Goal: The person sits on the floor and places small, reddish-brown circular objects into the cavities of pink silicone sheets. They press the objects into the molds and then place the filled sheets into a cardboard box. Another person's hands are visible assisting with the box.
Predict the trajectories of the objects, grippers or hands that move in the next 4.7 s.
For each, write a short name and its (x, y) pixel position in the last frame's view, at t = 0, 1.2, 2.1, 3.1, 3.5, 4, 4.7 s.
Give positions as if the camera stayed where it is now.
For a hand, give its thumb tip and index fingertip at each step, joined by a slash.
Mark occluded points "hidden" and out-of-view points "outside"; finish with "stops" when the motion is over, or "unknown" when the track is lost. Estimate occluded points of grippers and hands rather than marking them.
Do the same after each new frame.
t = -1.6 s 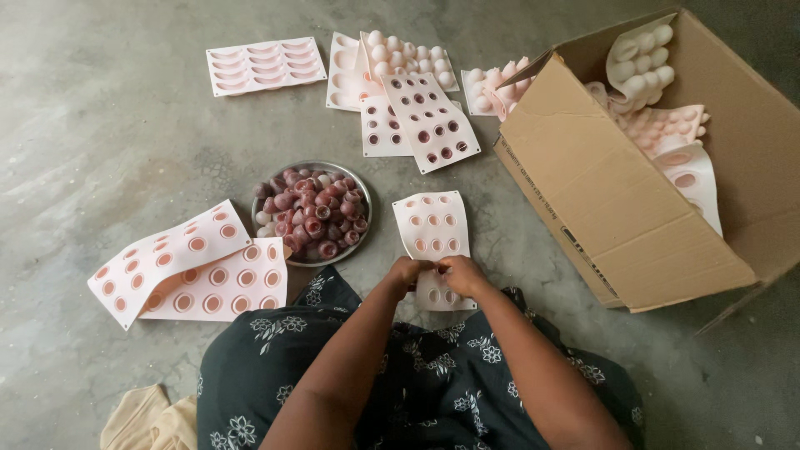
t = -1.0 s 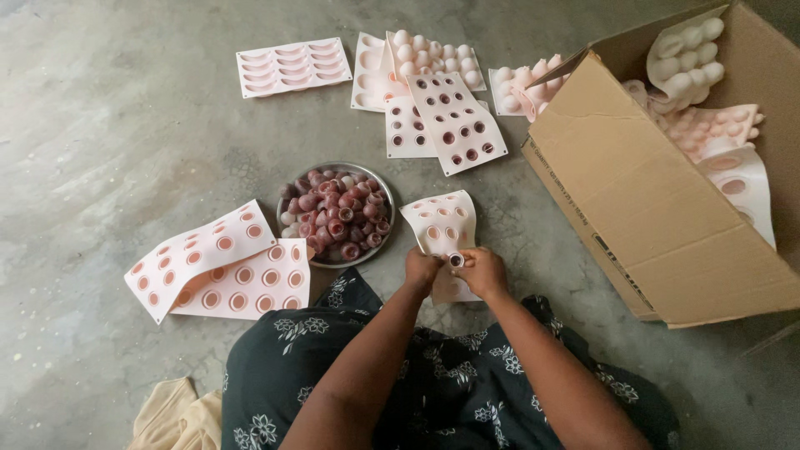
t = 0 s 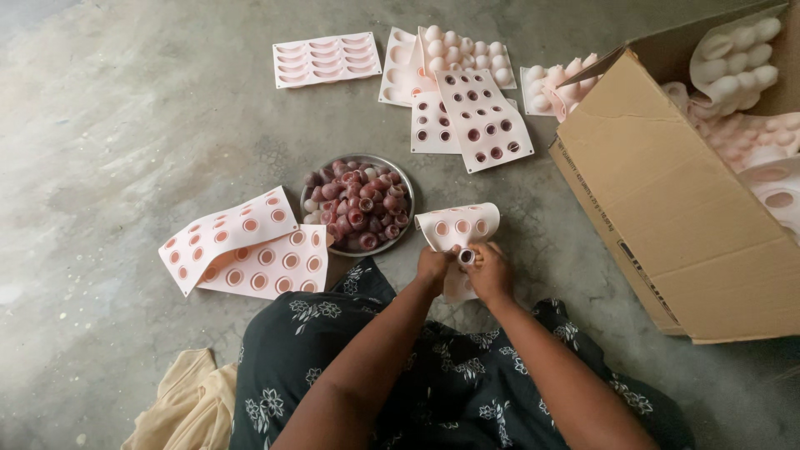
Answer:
pink silicone mold with round cavities: (459, 243) (454, 244) (453, 237) (461, 236) (475, 235) (480, 196) (248, 230)
reddish-brown hollow round piece: (466, 256) (471, 255) (373, 193) hidden hidden hidden hidden
left hand: (458, 248)/(458, 248) (460, 249)/(459, 248) (465, 260)/(456, 249) (452, 240)/(451, 237) (458, 245)/(448, 233) (460, 211)/(452, 168) (225, 230)/(203, 211)
right hand: (462, 265)/(470, 248) (465, 264)/(469, 248) (369, 200)/(374, 184) (485, 242)/(495, 234) (491, 229)/(497, 221) (506, 214)/(505, 199) (519, 221)/(518, 213)

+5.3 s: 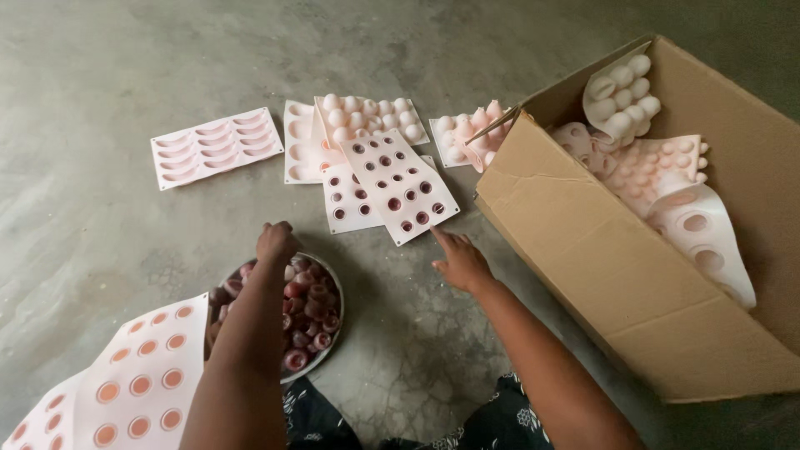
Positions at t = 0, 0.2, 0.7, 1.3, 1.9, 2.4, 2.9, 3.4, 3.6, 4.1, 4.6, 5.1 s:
pink silicone mold with dark-filled cavities: (399, 184) (397, 178) (403, 182) (419, 202) (421, 200) (413, 285) (420, 311) (419, 324) stops
reddish-brown hollow round piece: (288, 225) (289, 217) (276, 250) hidden hidden hidden hidden hidden hidden hidden hidden hidden
left hand: (297, 244)/(289, 230) (292, 224)/(294, 220) (281, 281)/(280, 277) (287, 286)/(289, 271) (259, 268)/(268, 254) (416, 304)/(402, 296) (405, 326)/(399, 324) (401, 331)/(404, 331) (405, 327)/(409, 331) (408, 329)/(409, 337) (402, 325)/(407, 333) (402, 327)/(404, 340)
right hand: (436, 264)/(435, 227) (420, 247)/(413, 210) (389, 242)/(406, 208) (431, 249)/(431, 236) (420, 243)/(420, 230) (418, 300)/(424, 301) (418, 352)/(411, 334) (408, 354)/(418, 347) (408, 350)/(418, 346) (404, 358)/(415, 350) (400, 364)/(409, 350) (407, 348)/(413, 342)

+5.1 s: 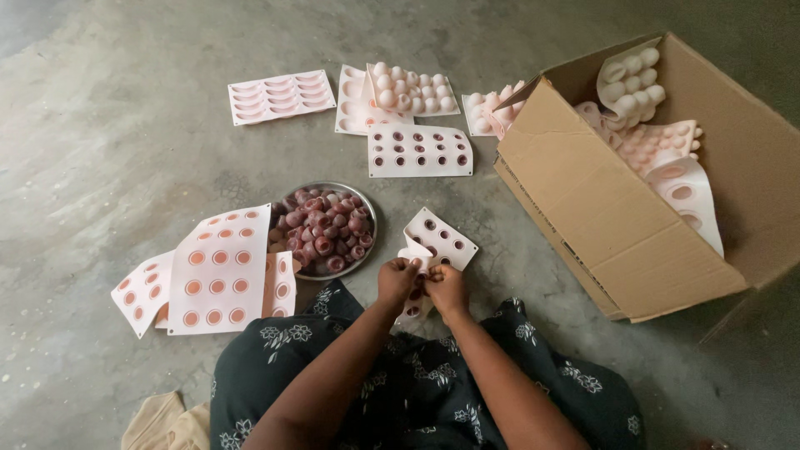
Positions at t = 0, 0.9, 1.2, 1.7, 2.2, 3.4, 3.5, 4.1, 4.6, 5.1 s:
reddish-brown hollow round piece: hidden (422, 273) (420, 270) (373, 222) (351, 214) hidden hidden hidden hidden hidden
left hand: (418, 260)/(419, 272) (411, 258)/(414, 270) (411, 258)/(413, 266) (407, 250)/(401, 259) (432, 263)/(420, 252) (417, 270)/(409, 275) (415, 270)/(409, 273) (415, 260)/(419, 265) stops
right hand: (420, 280)/(425, 277) (422, 274)/(424, 264) (427, 276)/(421, 265) (374, 220)/(377, 212) (358, 219)/(347, 204) (420, 282)/(426, 272) (421, 278)/(426, 269) (419, 283)/(425, 267) (414, 272)/(426, 262) (425, 277)/(424, 263)

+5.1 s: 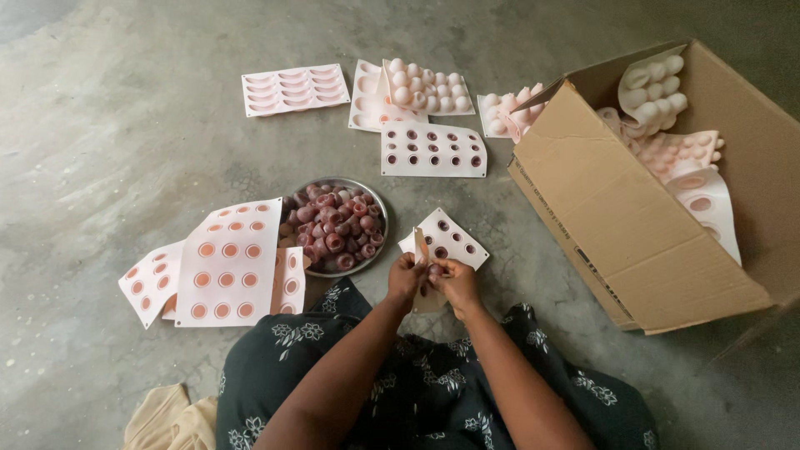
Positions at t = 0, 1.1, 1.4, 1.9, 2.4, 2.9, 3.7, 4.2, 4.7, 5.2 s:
reddish-brown hollow round piece: (435, 270) (358, 252) (360, 257) hidden hidden hidden hidden hidden hidden hidden
reddish-brown hollow round piece: hidden hidden hidden hidden (440, 262) (435, 266) (440, 263) (437, 266) (451, 244) (357, 205)
left hand: (425, 256)/(424, 265) (460, 302)/(460, 277) (443, 278)/(440, 266) (443, 262)/(436, 264) (436, 252)/(432, 259) (427, 250)/(427, 256) (431, 254)/(430, 260) (427, 255)/(426, 259) (428, 261)/(422, 264) (461, 288)/(453, 275)
right hand: (431, 277)/(431, 262) (369, 259)/(358, 257) (368, 264)/(355, 251) (456, 271)/(462, 256) (442, 267)/(449, 260) (434, 276)/(444, 259) (437, 268)/(438, 255) (431, 274)/(433, 258) (443, 252)/(448, 241) (351, 217)/(355, 205)

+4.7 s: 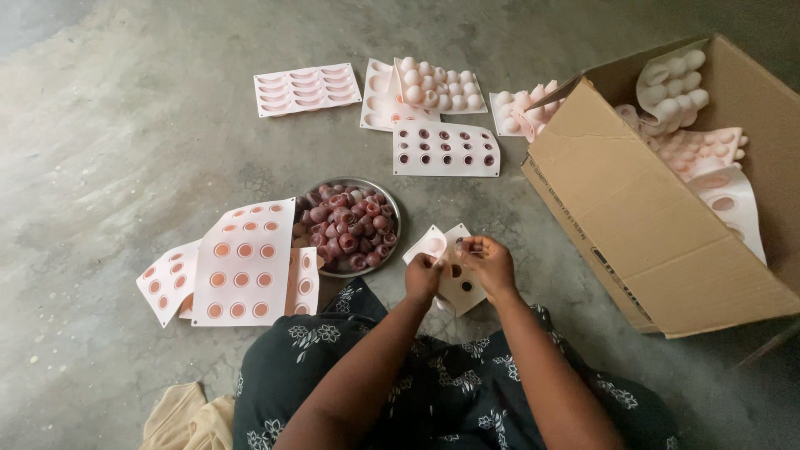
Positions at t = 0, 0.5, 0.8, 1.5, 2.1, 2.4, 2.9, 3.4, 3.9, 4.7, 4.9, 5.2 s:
pink silicone mold with dark-filled cavities: (451, 269) (464, 264) (456, 264) (477, 261) (486, 282) (463, 286) (457, 281) (465, 282) (463, 278) (457, 285) (476, 288) (470, 286)
reddish-brown hollow round piece: (466, 246) (371, 206) (362, 212) hidden hidden hidden hidden hidden hidden hidden hidden hidden
reddish-brown hollow round piece: hidden hidden hidden hidden hidden hidden hidden (460, 271) (463, 274) (478, 265) (426, 254) (379, 239)
left hand: (442, 263)/(436, 266) (475, 290)/(467, 277) (472, 288)/(462, 276) (475, 276)/(473, 266) (465, 241)/(464, 250) (470, 261)/(460, 259) (451, 247)/(450, 250) (458, 254)/(459, 259) (459, 261)/(459, 263) (448, 265)/(438, 263) (448, 263)/(444, 256) (458, 271)/(449, 260)
right hand: (457, 254)/(462, 242) (365, 218)/(369, 205) (364, 224)/(360, 206) (480, 274)/(471, 235) (496, 253)/(508, 225) (493, 244)/(498, 234) (473, 261)/(482, 244) (452, 278)/(471, 268) (451, 272)/(471, 268) (465, 265)/(473, 257) (421, 256)/(423, 246) (378, 245)/(376, 231)

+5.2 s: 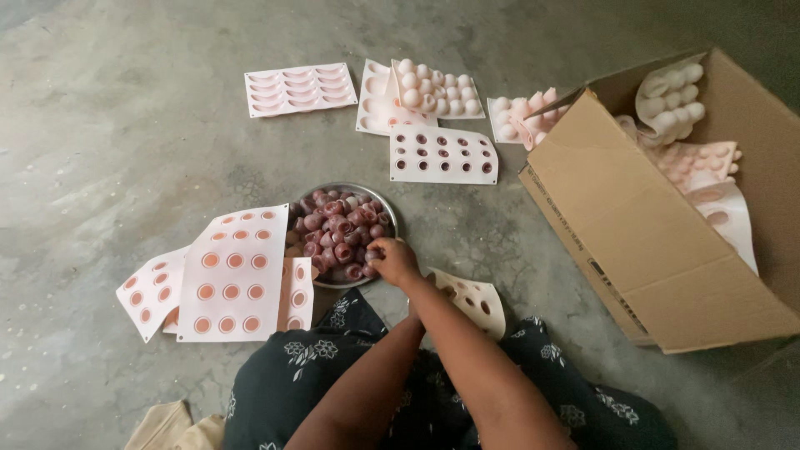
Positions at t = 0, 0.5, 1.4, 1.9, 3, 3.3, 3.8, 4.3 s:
pink silicone mold with dark-filled cavities: (466, 302) (467, 300) (470, 297) (456, 283) (441, 282) (443, 277) (442, 294) (433, 287)
reddish-brown hollow round piece: hidden hidden hidden hidden (458, 281) (455, 285) (456, 284) (455, 265)
left hand: (454, 287)/(445, 275) (454, 286)/(445, 277) (468, 291)/(456, 282) (443, 268)/(433, 272) (451, 273)/(450, 271) (444, 270)/(441, 263) (444, 276)/(441, 270) (427, 280)/(406, 270)
right hand: (372, 261)/(371, 247) (379, 261)/(369, 251) (478, 283)/(498, 260) (476, 270)/(501, 255) (452, 281)/(459, 271) (447, 290)/(461, 265) (447, 292)/(449, 270) (444, 272)/(446, 257)

